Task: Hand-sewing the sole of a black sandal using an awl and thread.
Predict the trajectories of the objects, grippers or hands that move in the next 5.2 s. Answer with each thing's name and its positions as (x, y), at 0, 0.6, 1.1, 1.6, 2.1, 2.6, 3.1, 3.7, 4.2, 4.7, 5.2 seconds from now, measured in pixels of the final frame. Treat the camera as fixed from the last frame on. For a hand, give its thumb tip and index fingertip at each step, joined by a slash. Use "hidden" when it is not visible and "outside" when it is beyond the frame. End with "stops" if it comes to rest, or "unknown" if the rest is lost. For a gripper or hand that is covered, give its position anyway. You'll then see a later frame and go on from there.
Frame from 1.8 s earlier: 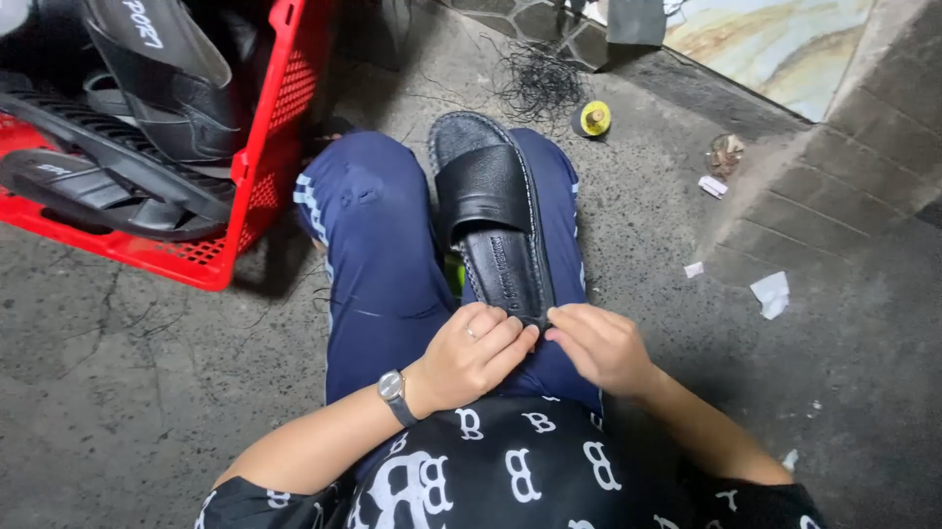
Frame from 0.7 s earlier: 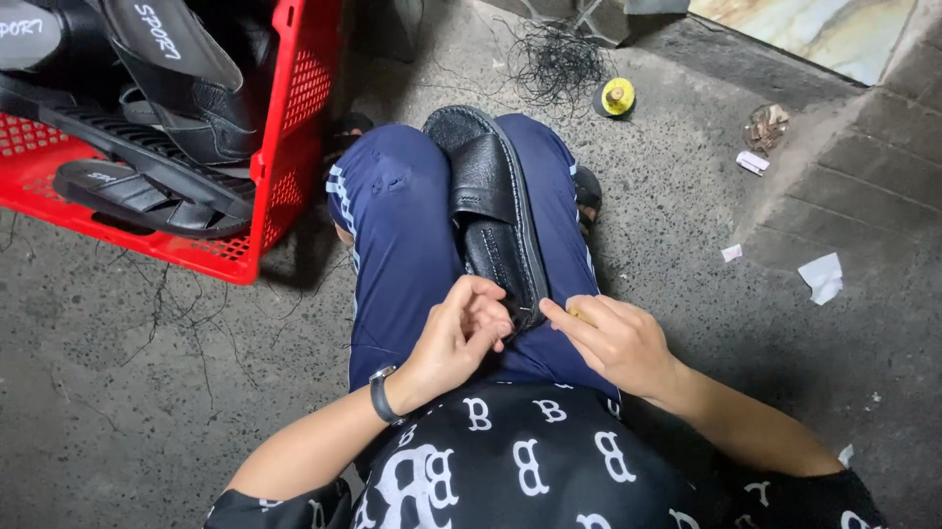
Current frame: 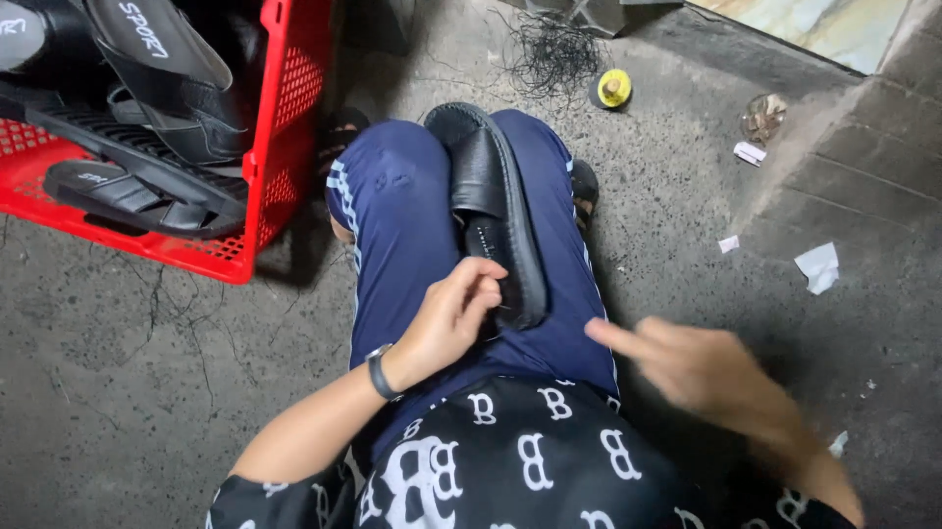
wooden-handled awl: (596, 315) (591, 321) (590, 345) (557, 332) (763, 323) (580, 306) (548, 305) (551, 315) (591, 334) (560, 306) (565, 312)
black sewing thread: (530, 320) (549, 316) (521, 345) (515, 326) (642, 314) (513, 325) (541, 324) (540, 325) (561, 342) (466, 309) (412, 285)
left hand: (494, 290)/(500, 278) (537, 314)/(535, 284) (497, 354)/(503, 293) (510, 359)/(519, 313) (462, 297)/(428, 320) (482, 318)/(459, 305) (509, 327)/(492, 310) (509, 329)/(467, 331) (523, 322)/(517, 327) (437, 301)/(436, 269) (507, 314)/(505, 287)
right hand: (641, 349)/(594, 335) (557, 330)/(558, 329) (559, 353)/(548, 361) (524, 338)/(510, 322) (857, 297)/(839, 317) (547, 326)/(536, 280) (537, 293)/(510, 276) (535, 306)/(516, 286) (559, 342)/(544, 309) (555, 313)/(520, 301) (563, 316)/(525, 302)

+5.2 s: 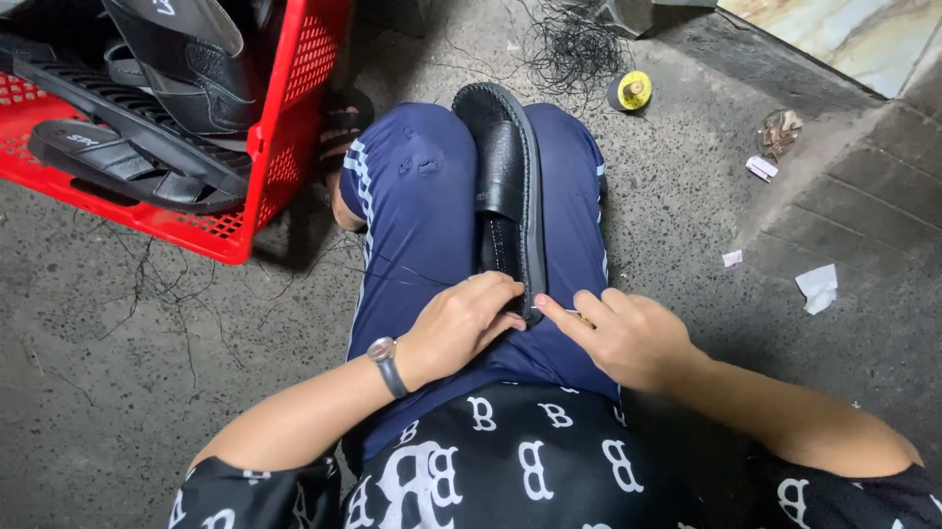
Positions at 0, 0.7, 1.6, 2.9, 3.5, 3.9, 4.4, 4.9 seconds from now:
wooden-handled awl: (581, 319) (591, 307) (583, 312) (589, 304) (553, 307) (554, 313) (550, 312) (573, 330)
black sewing thread: (419, 279) (417, 281) (417, 281) (417, 281) (417, 281) (417, 294) (422, 302) (547, 337)
left hand: (521, 317)/(521, 289) (536, 320)/(536, 288) (546, 320)/(546, 287) (541, 323)/(542, 290) (541, 325)/(539, 291) (529, 347)/(510, 341) (517, 330)/(510, 304) (540, 335)/(543, 307)
right hand: (579, 324)/(540, 306) (600, 314)/(561, 296) (592, 321)/(559, 303) (582, 318)/(556, 299) (548, 320)/(540, 301) (554, 322)/(547, 308) (558, 326)/(547, 305) (591, 367)/(568, 327)

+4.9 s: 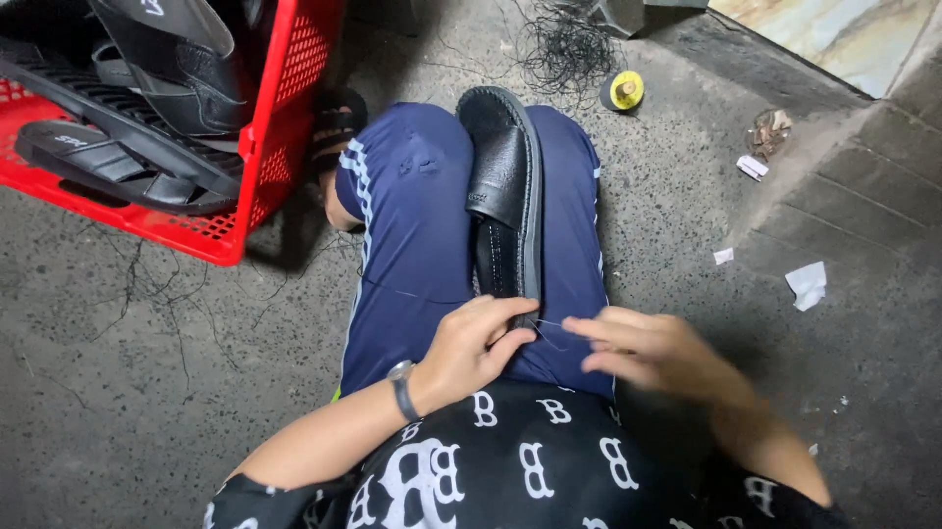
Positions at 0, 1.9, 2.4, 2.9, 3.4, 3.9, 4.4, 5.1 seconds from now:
black leather slide sandal: (503, 201) (486, 211) (537, 211) (525, 199) (534, 204) (528, 200) stops
wooden-handled awl: (567, 326) (820, 234) (593, 302) (577, 305) (626, 336) (608, 304) (609, 309) (612, 301)
black sewing thread: (542, 332) (742, 288) (530, 312) (568, 327) (493, 305) (501, 308) (425, 298) (425, 298)
left hand: (535, 331)/(537, 303) (452, 325)/(450, 299) (528, 295)/(553, 309) (538, 314)/(499, 309) (453, 261)/(461, 268) (540, 328)/(535, 283) (559, 317)/(551, 283) (559, 324)/(545, 290)
right hand: (585, 362)/(562, 323) (814, 212)/(864, 187) (584, 308)/(566, 284) (573, 299)/(554, 280) (593, 346)/(579, 330) (604, 314)/(564, 302) (622, 315)/(569, 300) (603, 317)/(577, 298)

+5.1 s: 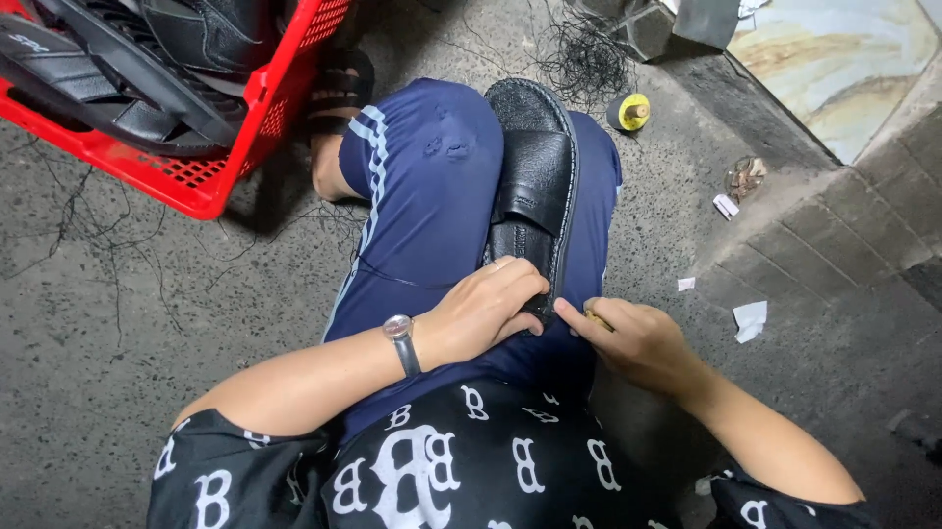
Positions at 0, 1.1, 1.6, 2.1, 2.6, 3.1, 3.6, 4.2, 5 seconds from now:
black leather slide sandal: (530, 197) (539, 211) (538, 214) (540, 212) (538, 213) (534, 211) (530, 220) (533, 223) (538, 218)
wooden-handled awl: (595, 316) (603, 304) (601, 323) (614, 324) (606, 322) (584, 319) (579, 328) (571, 327) (645, 364)
black sewing thread: (400, 279) (400, 279) (400, 279) (400, 279) (400, 279) (400, 279) (401, 275) (525, 325) (585, 341)
left hand: (547, 332)/(538, 296) (564, 355)/(575, 296) (585, 363)/(593, 297) (580, 354)/(587, 293) (573, 356)/(580, 295) (565, 350)/(575, 297) (539, 333)/(527, 324) (529, 331)/(539, 328) (571, 351)/(586, 300)
right hand: (583, 329)/(562, 308) (601, 309)/(594, 299) (594, 322)/(595, 309) (615, 334)/(591, 312) (603, 334)/(582, 318) (580, 331)/(573, 317) (577, 341)/(561, 326) (569, 340)/(558, 321) (614, 377)/(602, 339)

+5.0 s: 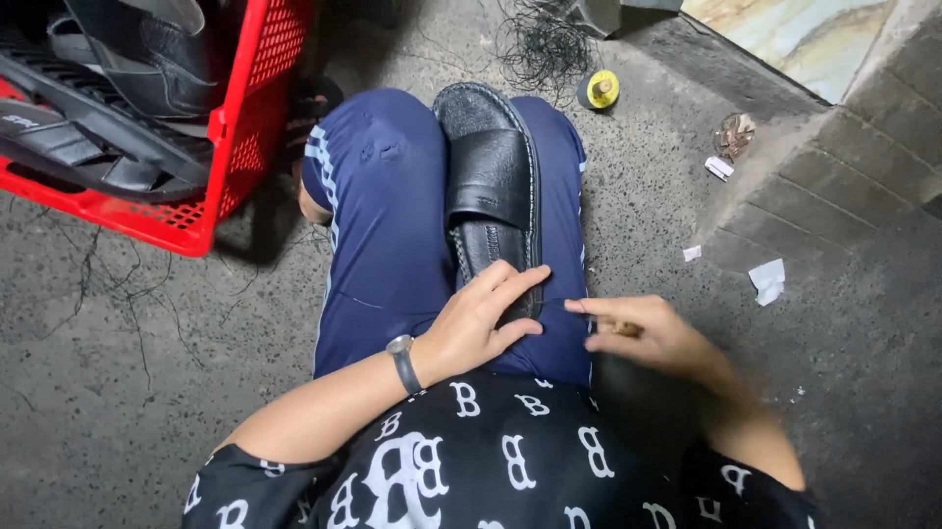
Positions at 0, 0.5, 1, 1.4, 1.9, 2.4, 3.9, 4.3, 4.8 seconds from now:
black leather slide sandal: (490, 200) (498, 201) (506, 199) (507, 202) (507, 200) (509, 199) stops
wooden-handled awl: (618, 328) (640, 291) (636, 291) (636, 298) (657, 288) (711, 222) (620, 291) (614, 296) (638, 297)
black sewing thread: (567, 316) (606, 283) (618, 264) (610, 280) (614, 271) (638, 253) (599, 261) (589, 272) (595, 285)
left hand: (539, 324)/(545, 271) (524, 322)/(553, 257) (528, 347)/(574, 311) (534, 346)/(565, 316) (537, 341)/(565, 315) (537, 341)/(567, 315) (531, 344)/(573, 314) (530, 344)/(572, 313) (541, 347)/(574, 316)
right hand: (590, 345)/(573, 309) (659, 259)/(660, 277) (660, 253)/(657, 271) (639, 292)/(619, 285) (658, 255)/(649, 255) (725, 167)/(727, 171) (609, 270)/(599, 282) (598, 273)/(598, 277) (610, 285)/(601, 276)

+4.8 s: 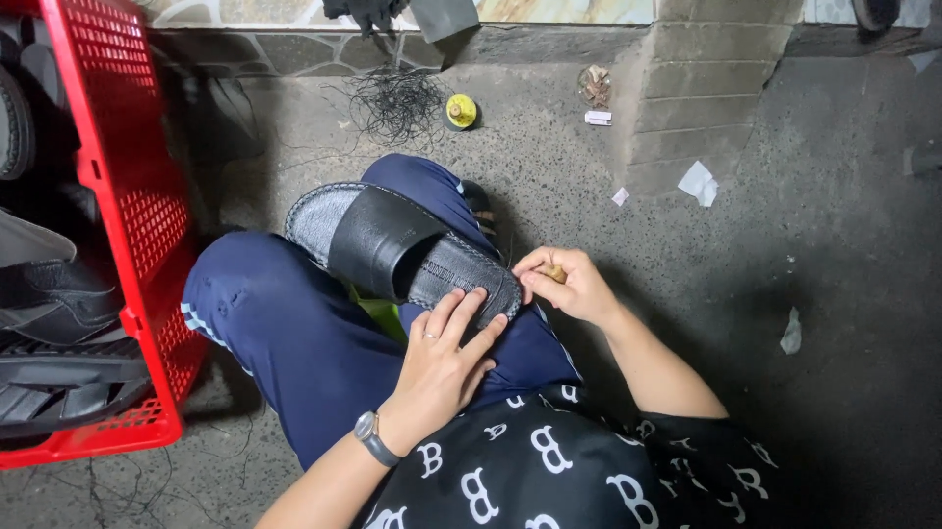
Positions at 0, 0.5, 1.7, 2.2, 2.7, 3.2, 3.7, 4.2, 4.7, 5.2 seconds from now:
black leather slide sandal: (402, 250) (397, 248) (397, 253) (394, 248) (393, 247) (397, 248) (396, 261) (379, 261) stops
wooden-handled awl: (552, 273) (534, 265) (531, 293) (514, 272) (514, 275) (515, 270) (525, 297) (512, 312) (499, 311) (560, 260)
black sewing thread: (521, 279) (509, 273) (519, 295) (502, 271) (502, 274) (502, 271) (492, 317) (479, 310) (476, 309) (497, 292)
left hand: (493, 361)/(504, 319) (489, 356)/(500, 318) (495, 343)/(489, 309) (483, 335)/(485, 312) (482, 332)/(486, 313) (483, 335)/(485, 313) (475, 355)/(458, 338) (476, 346)/(445, 296) (474, 342)/(454, 301) (476, 350)/(450, 300)
right hand: (524, 276)/(514, 272) (502, 272)/(517, 281) (540, 291)/(524, 282) (519, 274)/(504, 277) (518, 275)/(502, 278) (526, 266)/(506, 272) (487, 319)/(493, 301) (486, 280)/(490, 300) (489, 283)/(519, 300) (517, 257)/(515, 253)

